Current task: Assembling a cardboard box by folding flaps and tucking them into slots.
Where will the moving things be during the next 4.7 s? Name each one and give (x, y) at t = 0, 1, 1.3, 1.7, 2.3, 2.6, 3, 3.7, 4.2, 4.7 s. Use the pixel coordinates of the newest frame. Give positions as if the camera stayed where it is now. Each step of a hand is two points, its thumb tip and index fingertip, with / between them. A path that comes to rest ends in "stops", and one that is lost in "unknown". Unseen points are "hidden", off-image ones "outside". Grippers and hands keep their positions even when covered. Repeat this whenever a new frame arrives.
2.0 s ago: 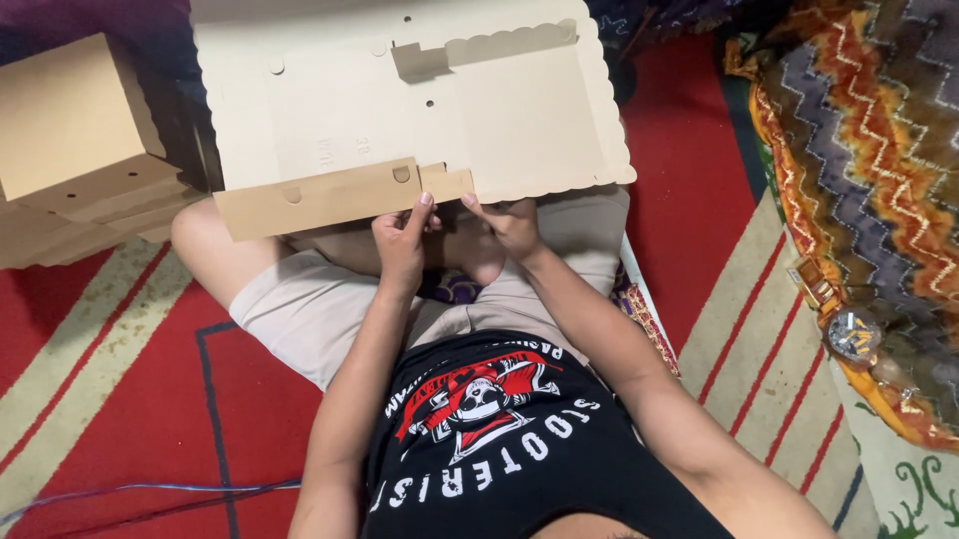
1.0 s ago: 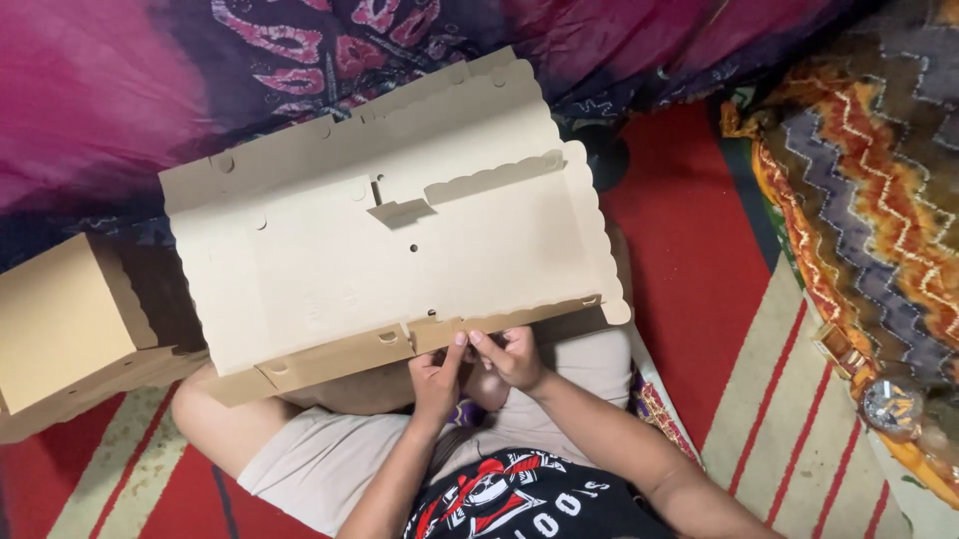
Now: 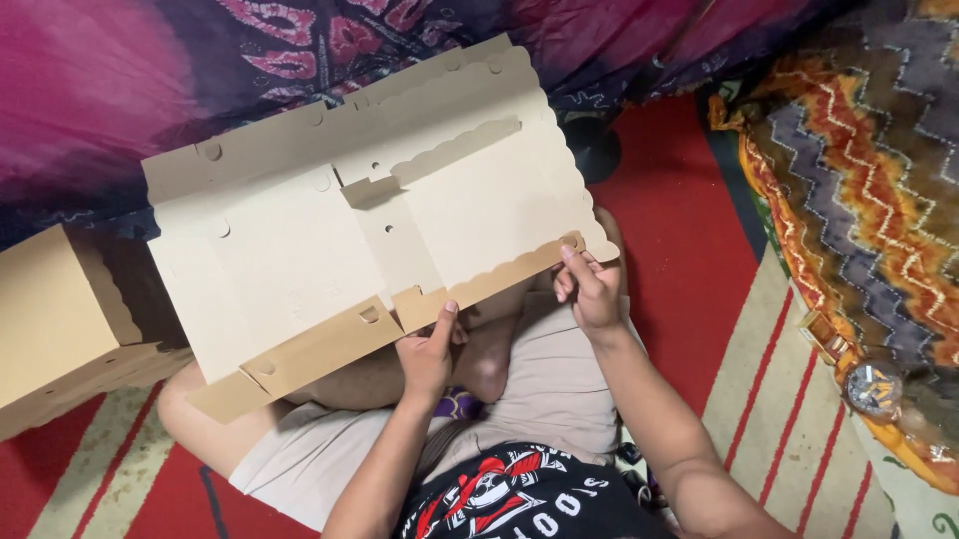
scalloped brown cardboard box blank: (402, 258) (394, 261) (389, 257) (390, 260) (383, 261) (379, 263) (361, 266) (345, 267) (349, 270) (337, 298)
left hand: (450, 302)/(460, 333) (462, 294)/(477, 320) (459, 292)/(472, 318) (458, 293)/(470, 322) (448, 299)/(458, 325) (460, 296)/(472, 323) (498, 300)/(499, 323) (505, 309)/(508, 339) (527, 334)/(509, 359) (482, 401)/(480, 414)
right hand: (566, 244)/(591, 205) (504, 285)/(504, 296) (541, 263)/(534, 280) (556, 267)/(569, 263) (581, 258)/(596, 237) (575, 268)/(596, 250) (554, 294)/(576, 269) (526, 306)/(530, 321) (517, 339)/(522, 355) (550, 324)/(529, 315)

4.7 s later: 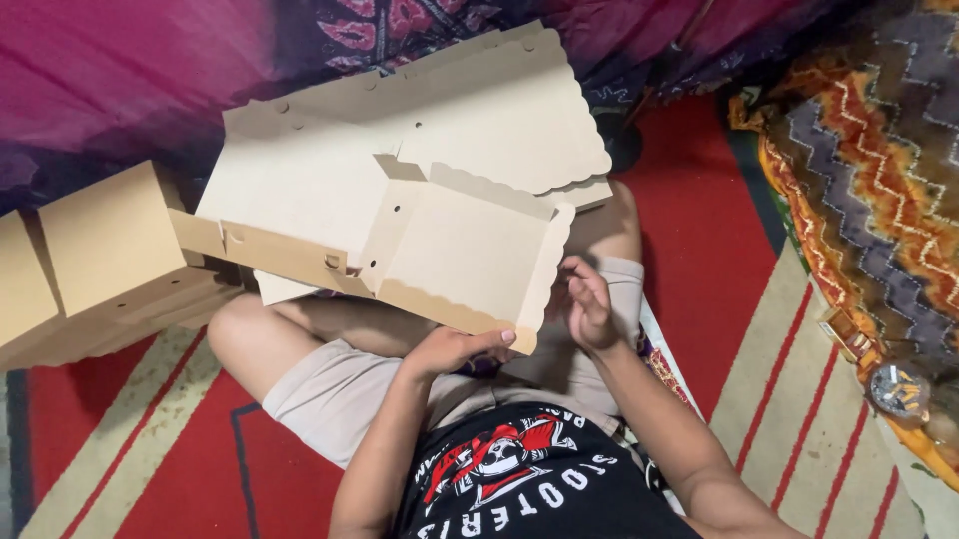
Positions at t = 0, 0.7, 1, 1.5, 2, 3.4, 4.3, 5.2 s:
scalloped brown cardboard box blank: (385, 235) (417, 236) (402, 232) (419, 197) (409, 185) (417, 189) (429, 191) (425, 200)
left hand: (508, 340)/(505, 353) (434, 310)/(437, 296) (409, 301)/(387, 267) (389, 257)/(362, 230) (394, 305)/(397, 288) (403, 299)/(410, 294) (410, 302)/(415, 301) (501, 223)/(514, 210)
right hand: (575, 275)/(556, 270) (581, 265)/(589, 237) (558, 284)/(565, 255) (514, 310)/(514, 279) (505, 293)/(510, 258) (486, 222)/(484, 234) (492, 218)/(494, 230) (496, 234)/(499, 242)

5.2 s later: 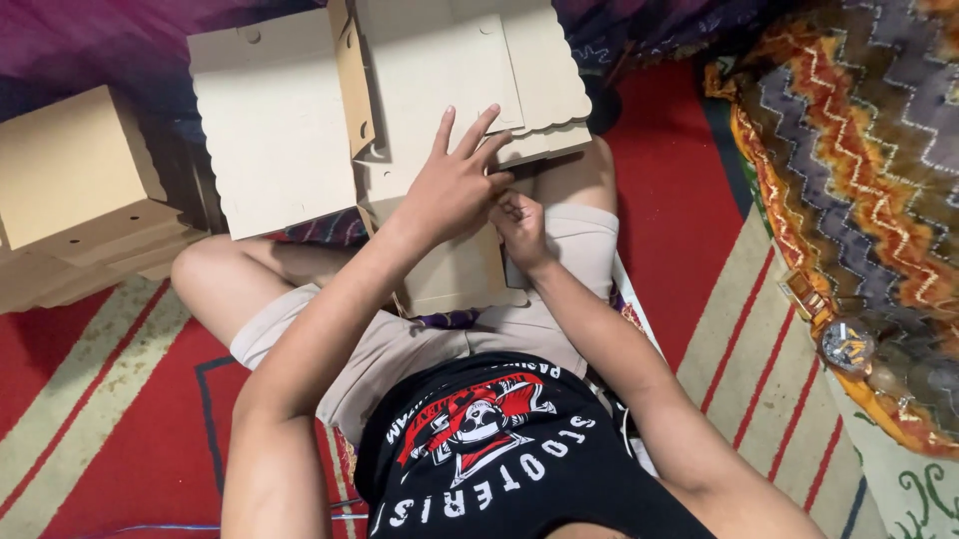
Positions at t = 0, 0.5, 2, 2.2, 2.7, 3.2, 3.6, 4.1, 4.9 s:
scalloped brown cardboard box blank: (412, 168) (413, 167) (396, 153) (392, 156) (389, 166) (387, 161) (393, 167) (372, 166) (372, 170)
left hand: (495, 194)/(508, 181) (486, 193)/(489, 182) (461, 145)/(463, 153) (458, 152)/(463, 156) (472, 160)/(457, 150) (469, 155)/(457, 144) (476, 157)/(460, 152) (457, 156)/(428, 137) (466, 104)/(452, 100)
right hand: (487, 206)/(490, 215) (485, 205)/(487, 213) (493, 208)/(497, 219) (489, 215)/(492, 226) (491, 213)/(495, 223) (491, 212)/(493, 221) (500, 223)/(507, 231) (489, 207)/(488, 214) (489, 224)/(490, 227)

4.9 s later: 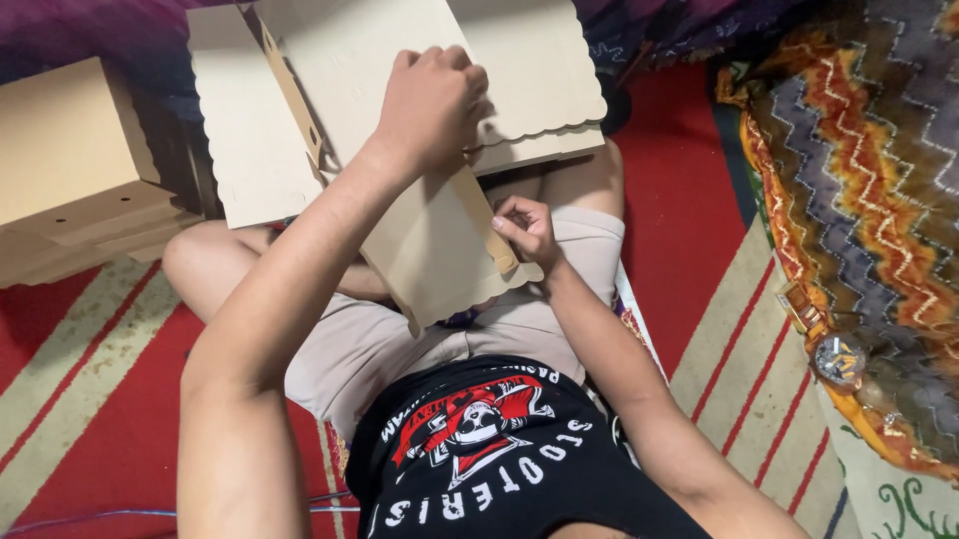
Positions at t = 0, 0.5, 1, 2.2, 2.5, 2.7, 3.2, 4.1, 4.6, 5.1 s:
scalloped brown cardboard box blank: (381, 162) (375, 156) (341, 132) (359, 129) (366, 127) (364, 131) (360, 125) (369, 132) (369, 139) (371, 146)
left hand: (485, 100)/(470, 94) (443, 75)/(435, 43) (313, 48)/(300, 28) (479, 135)/(473, 134) (471, 142)/(464, 133) (470, 143)/(466, 138) (470, 122)/(453, 112) (511, 175)/(523, 117) (503, 164)/(517, 115) (458, 178)/(515, 128)
right hand: (497, 225)/(498, 228) (492, 234)/(493, 238) (469, 217)/(472, 223) (477, 174)/(477, 181) (484, 175)/(483, 180) (484, 184)/(482, 188) (499, 200)/(494, 220) (504, 206)/(496, 215) (488, 197)/(490, 217) (489, 205)/(493, 225)

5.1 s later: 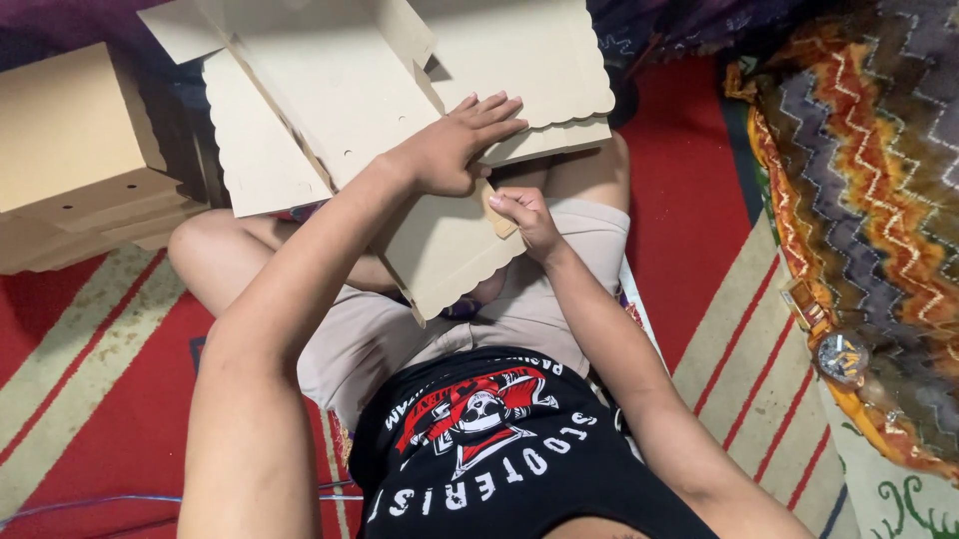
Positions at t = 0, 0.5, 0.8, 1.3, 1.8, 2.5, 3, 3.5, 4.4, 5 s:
scalloped brown cardboard box blank: (376, 138) (378, 141) (378, 138) (379, 135) (491, 71) (496, 123) (550, 125) (572, 145) (559, 167) (534, 164)
left hand: (464, 172)/(524, 121) (474, 150)/(518, 131) (485, 159)/(518, 144) (442, 258)/(443, 247) (474, 300)/(458, 282) (414, 269)/(398, 261) (418, 241)/(384, 196) (446, 205)/(443, 210) (440, 207)/(438, 223) (407, 208)/(410, 227)
right hand: (496, 199)/(499, 220) (492, 199)/(497, 218) (492, 205)/(498, 225) (494, 211)/(491, 205) (509, 239)/(519, 231) (483, 195)/(488, 202) (499, 185)/(503, 211) (472, 195)/(478, 227) (454, 206)/(468, 247) (453, 204)/(472, 223)

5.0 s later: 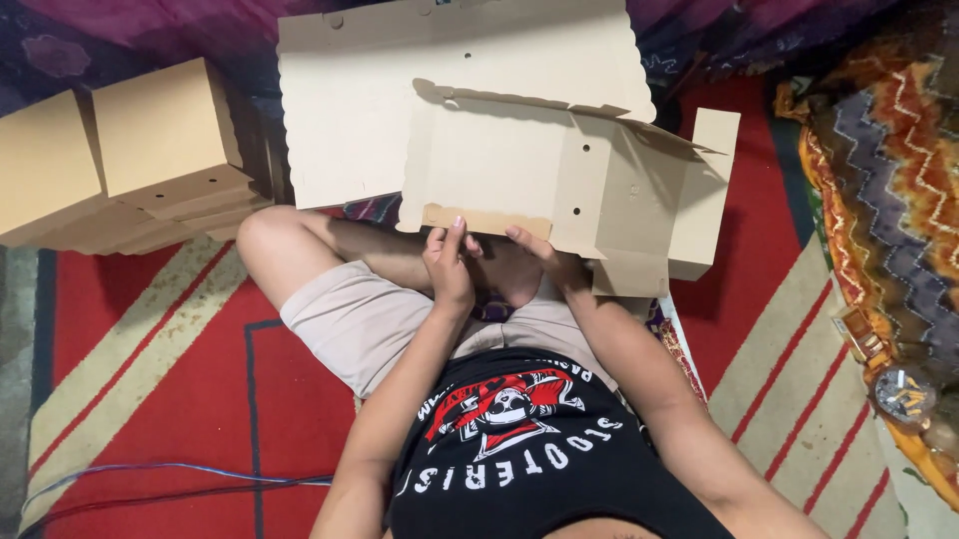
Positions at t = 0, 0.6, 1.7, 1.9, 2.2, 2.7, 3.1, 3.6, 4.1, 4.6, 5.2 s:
scalloped brown cardboard box blank: (578, 178) (548, 171) (532, 139) (525, 141) (528, 134) (515, 140) (519, 140) (533, 131) (563, 119) (564, 118) (573, 120)
left hand: (457, 216)/(459, 234) (423, 213)/(430, 233) (458, 212)/(461, 231) (496, 204)/(499, 226) (507, 190)/(517, 225) (507, 194)/(521, 223) (509, 202)/(517, 226) (490, 204)/(497, 227) (438, 197)/(448, 210) (438, 197)/(448, 208) (434, 199)/(434, 204)
right hand: (500, 213)/(517, 232) (514, 231)/(527, 213) (521, 192)/(522, 201) (519, 195)/(518, 207) (515, 189)/(520, 223) (514, 196)/(524, 205) (552, 175)/(545, 200) (535, 180)/(540, 196) (556, 169)/(558, 180) (560, 169)/(560, 183) (570, 174)/(571, 182)

